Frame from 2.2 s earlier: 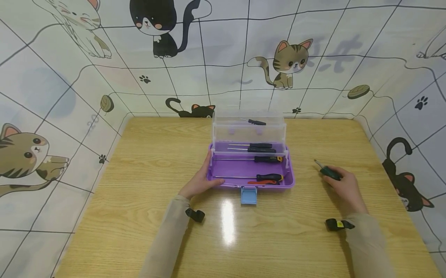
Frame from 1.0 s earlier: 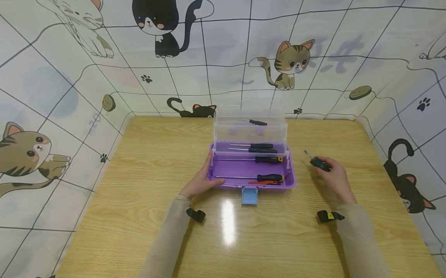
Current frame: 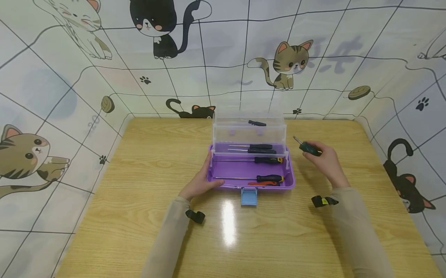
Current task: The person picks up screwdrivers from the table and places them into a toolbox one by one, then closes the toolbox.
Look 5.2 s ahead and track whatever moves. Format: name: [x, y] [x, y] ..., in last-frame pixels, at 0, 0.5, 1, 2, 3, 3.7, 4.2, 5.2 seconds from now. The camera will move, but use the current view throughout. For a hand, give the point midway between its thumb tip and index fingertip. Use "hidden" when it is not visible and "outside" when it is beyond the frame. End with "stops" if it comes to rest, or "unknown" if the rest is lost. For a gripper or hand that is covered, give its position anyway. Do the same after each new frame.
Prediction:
stubby green-handled screwdriver: [308, 148] [305, 144] [302, 138] [289, 124] [276, 110] [262, 99] [258, 102] [259, 109]
right hand: [308, 147] [306, 143] [303, 138] [290, 124] [277, 111] [264, 104] [260, 104] [282, 103]

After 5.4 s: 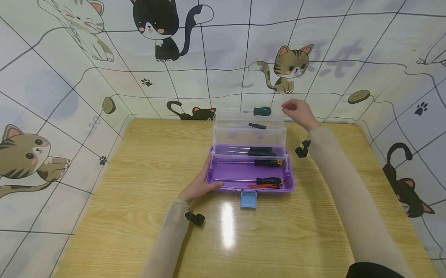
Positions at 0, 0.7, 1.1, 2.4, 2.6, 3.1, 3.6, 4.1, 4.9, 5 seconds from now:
right hand: [286, 108] [287, 120] [285, 122] [282, 125] [282, 124] [286, 118] [293, 116] [295, 113] [299, 117] [300, 119]

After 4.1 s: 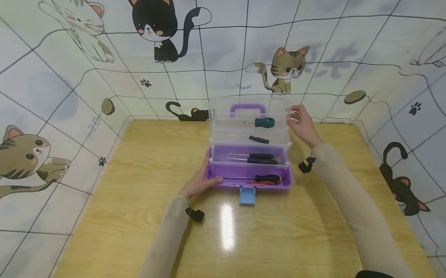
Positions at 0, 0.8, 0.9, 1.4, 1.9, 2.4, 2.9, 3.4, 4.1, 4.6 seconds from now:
left hand: [218, 164] [219, 163] [220, 163] [221, 163] [222, 155] [216, 147] [219, 136] [219, 136] [218, 142] [218, 146]
right hand: [292, 114] [296, 117] [297, 119] [299, 128] [297, 138] [296, 145] [296, 145] [292, 142] [288, 147] [287, 152]

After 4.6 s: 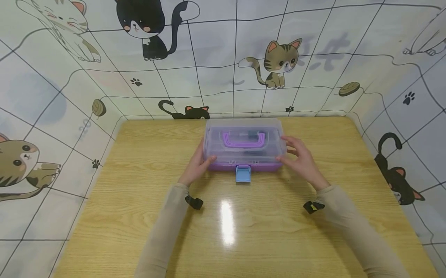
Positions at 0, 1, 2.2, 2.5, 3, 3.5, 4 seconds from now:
left hand: [213, 144] [213, 151] [218, 135] stops
right hand: [283, 147] [281, 153] [279, 150] [274, 160] [259, 173] [253, 172] [251, 170]

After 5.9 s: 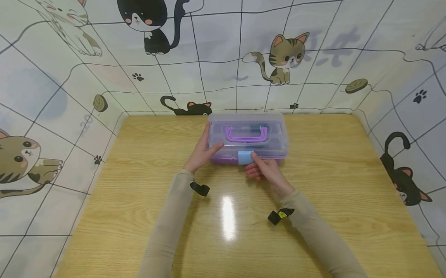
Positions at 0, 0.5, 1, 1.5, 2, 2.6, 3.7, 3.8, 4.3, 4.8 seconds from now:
right hand: [252, 161] [251, 162] [251, 163] [247, 162] [248, 161] [249, 158] [248, 160] [248, 162] [267, 175] [286, 168]

